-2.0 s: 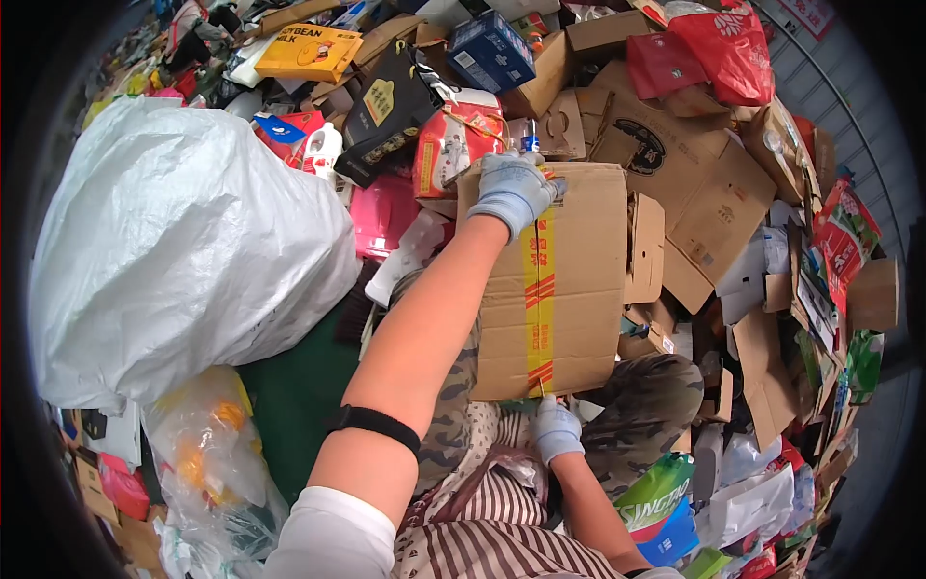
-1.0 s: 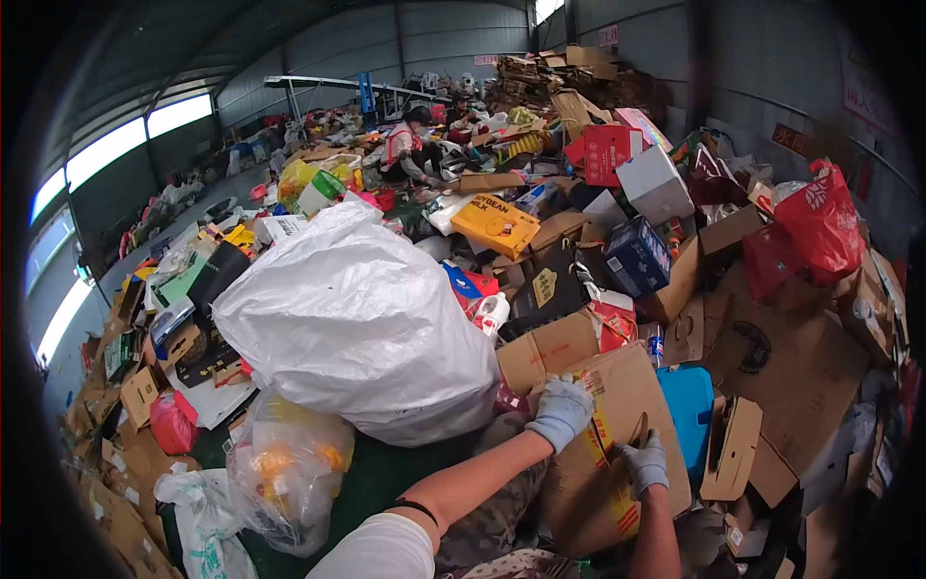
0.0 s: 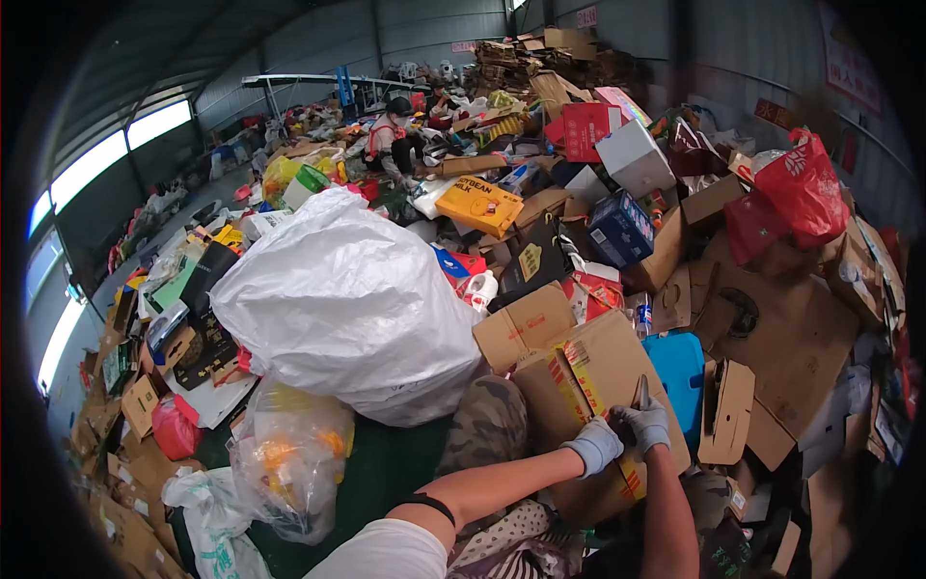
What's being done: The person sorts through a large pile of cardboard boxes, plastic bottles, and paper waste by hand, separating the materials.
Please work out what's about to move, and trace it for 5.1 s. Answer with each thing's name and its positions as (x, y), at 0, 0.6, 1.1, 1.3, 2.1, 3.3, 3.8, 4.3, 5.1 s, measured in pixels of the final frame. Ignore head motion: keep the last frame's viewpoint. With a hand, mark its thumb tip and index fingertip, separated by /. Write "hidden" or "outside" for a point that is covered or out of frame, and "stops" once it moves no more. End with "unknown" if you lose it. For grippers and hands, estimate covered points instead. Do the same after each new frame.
cardboard box with yellow tape: (590, 408) (593, 428) (601, 424) (604, 416) (600, 397) (602, 397) (594, 399) (567, 389) (587, 399)
knife: (641, 397) (658, 417) (675, 500) (653, 501) (652, 467) (644, 458) (651, 459) (658, 459) (640, 452)
left hand: (600, 455)/(601, 453) (619, 416)/(592, 421) (585, 390)/(581, 414) (574, 374)/(571, 398) (540, 352)/(547, 371) (532, 354)/(536, 373) (532, 357)/(536, 375) (502, 343)/(509, 354) (519, 352)/(525, 362)
right hand: (616, 411)/(627, 402) (647, 411)/(642, 420) (705, 476)/(683, 479) (675, 471)/(652, 485) (658, 464)/(638, 480) (651, 458)/(625, 473) (634, 462)/(624, 478) (668, 455)/(646, 471) (644, 452)/(626, 464)

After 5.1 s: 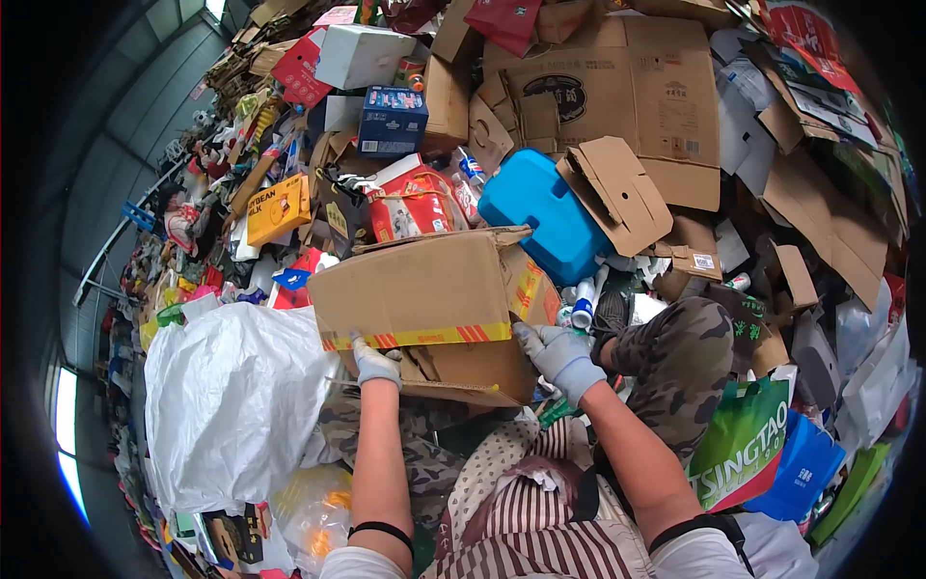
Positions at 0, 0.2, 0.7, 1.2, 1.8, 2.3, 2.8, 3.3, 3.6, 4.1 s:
cardboard box with yellow tape: (430, 316) (429, 316) (422, 322) (416, 331) (429, 329) (432, 363) (438, 346) (435, 355) (472, 317) (498, 329)
knife: (519, 326) (520, 323) (536, 375) hidden hidden hidden hidden (500, 477) (589, 398) (428, 331)
left hand: (348, 325)/(365, 325) (352, 322)/(371, 321) (379, 305)/(395, 310) (382, 271)/(404, 283) (424, 314)/(401, 279) (406, 315)/(402, 268) (417, 303)/(415, 286) (396, 282)/(398, 255) (413, 281)/(405, 255) (459, 267)/(453, 251)
right hand: (519, 327)/(521, 344) (517, 326)/(519, 344) (532, 318)/(512, 323) (491, 384)/(484, 369) (461, 337)/(453, 323) (463, 395)/(456, 382) (476, 433)/(465, 415) (523, 487)/(516, 473) (599, 410)/(600, 396) (426, 362)/(425, 351)

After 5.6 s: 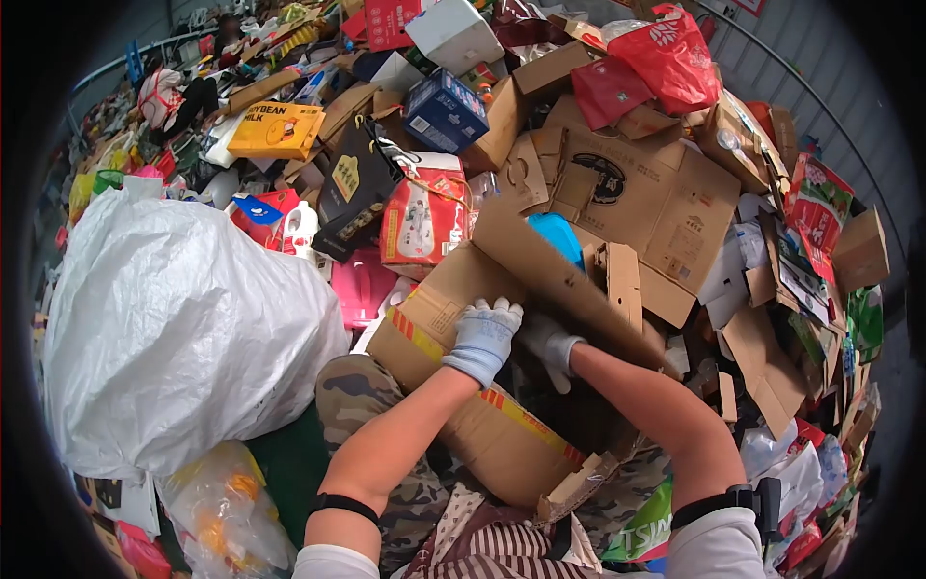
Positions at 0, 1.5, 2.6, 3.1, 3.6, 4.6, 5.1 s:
cardboard box with yellow tape: (524, 369) (505, 396) (504, 396) (505, 396) (505, 392) (499, 391) (504, 398)
knife: hidden (452, 320) (461, 399) hidden hidden hidden (441, 405)
left hand: (500, 329)/(509, 315) (448, 461)/(436, 463) (434, 399)/(433, 396) (439, 399)/(437, 398) (435, 402)/(432, 398) (433, 400)/(431, 397) (424, 392)/(423, 389)
right hand: (504, 341)/(512, 318) (483, 340)/(446, 322) (459, 411)/(457, 398) (457, 401)/(448, 389) (461, 390)/(449, 371) (447, 384)/(453, 367) (425, 410)/(422, 412)

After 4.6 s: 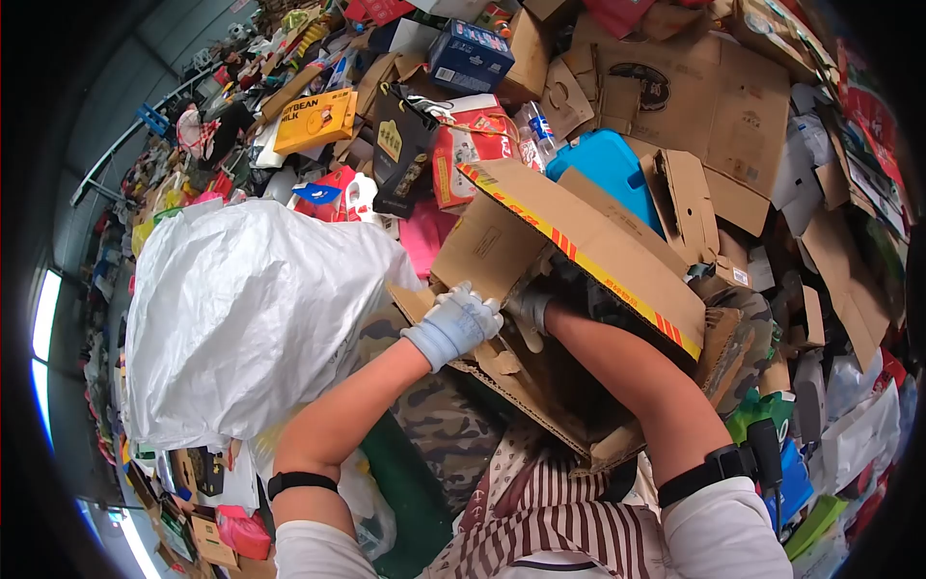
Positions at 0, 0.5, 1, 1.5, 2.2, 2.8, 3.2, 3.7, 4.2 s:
cardboard box with yellow tape: (557, 311) (561, 317) (566, 318) (564, 302) (583, 278) (581, 280) (573, 271) (557, 262) (561, 266)
knife: hidden (500, 332) hidden hidden (613, 190) (569, 284) (566, 272) (559, 243) (551, 207)
left hand: (482, 325)/(481, 322) (476, 318)/(476, 316) (504, 313)/(521, 282) (504, 254)/(511, 232) (508, 246)/(525, 218) (517, 224)/(525, 205) (515, 226)/(524, 209) (459, 202)/(477, 184) (453, 200)/(446, 195)
right hand: (507, 311)/(514, 293) (482, 338)/(483, 341) (487, 352)/(487, 344) (511, 365)/(511, 355) (596, 179)/(599, 195) (569, 214)/(567, 222) (559, 215)/(562, 213) (552, 236)/(554, 233) (552, 215)/(560, 209)

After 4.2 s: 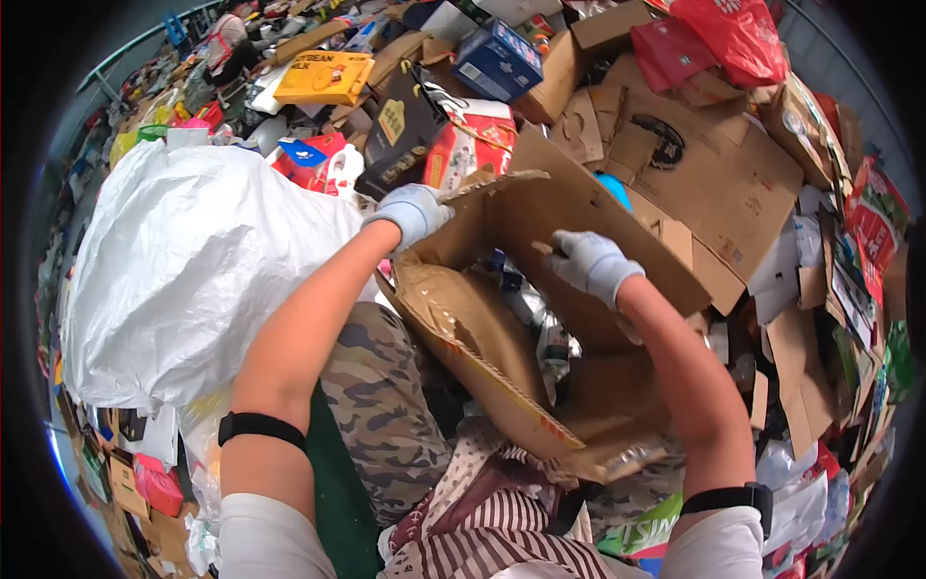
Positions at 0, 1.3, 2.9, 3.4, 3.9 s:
cardboard box with yellow tape: (543, 311) (442, 305) hidden (393, 391) (246, 566)
knife: (550, 250) (420, 326) hidden hidden hidden
left hand: (449, 211)/(441, 202) (385, 379)/(412, 360) unknown
right hand: (549, 260)/(558, 255) (410, 336)/(422, 313) unknown

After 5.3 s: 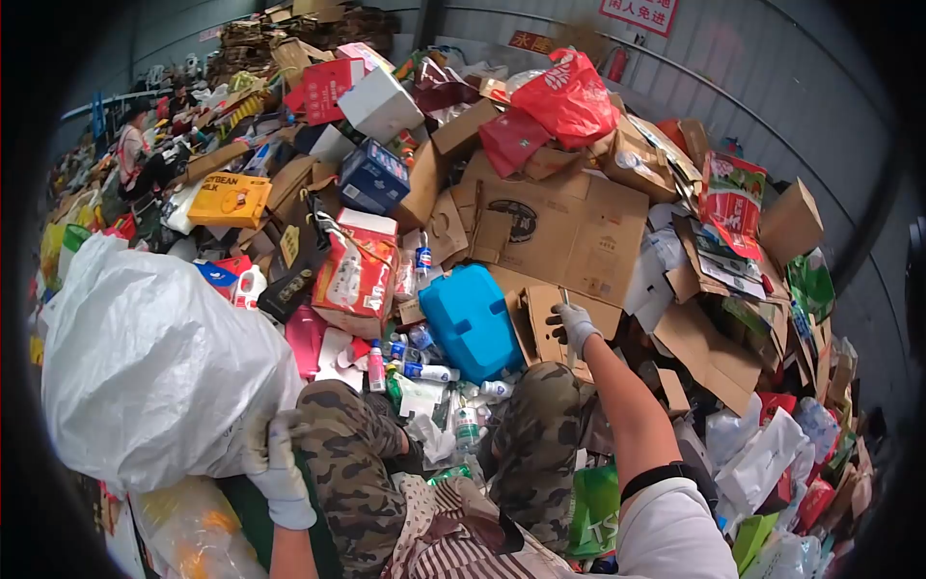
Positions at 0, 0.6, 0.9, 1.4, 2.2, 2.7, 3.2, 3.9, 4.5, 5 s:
knife: (564, 301) (598, 368) hidden hidden (653, 255) (692, 319) (729, 403) hidden hidden hidden
large flattened carton with black oval logo: (554, 239) (554, 239) (547, 232) (550, 229) (551, 203) (554, 223) (548, 266) (464, 308) (479, 317) hidden
left hand: (271, 428)/(265, 408) (440, 276)/(439, 279) (444, 280)/(445, 286) (464, 284)/(467, 293) (470, 285)/(488, 317) (482, 312)/(505, 323) (428, 278)/(449, 280) (437, 337)/(434, 332) (428, 345)/(432, 340) unknown
right hand: (554, 306)/(549, 311) (602, 342)/(598, 347) (615, 320)/(626, 332) (602, 330)/(602, 333) (645, 179)/(644, 188) (624, 218)/(610, 227) (758, 275)/(729, 277) (663, 431)/(647, 427) (659, 428)/(646, 421) unknown

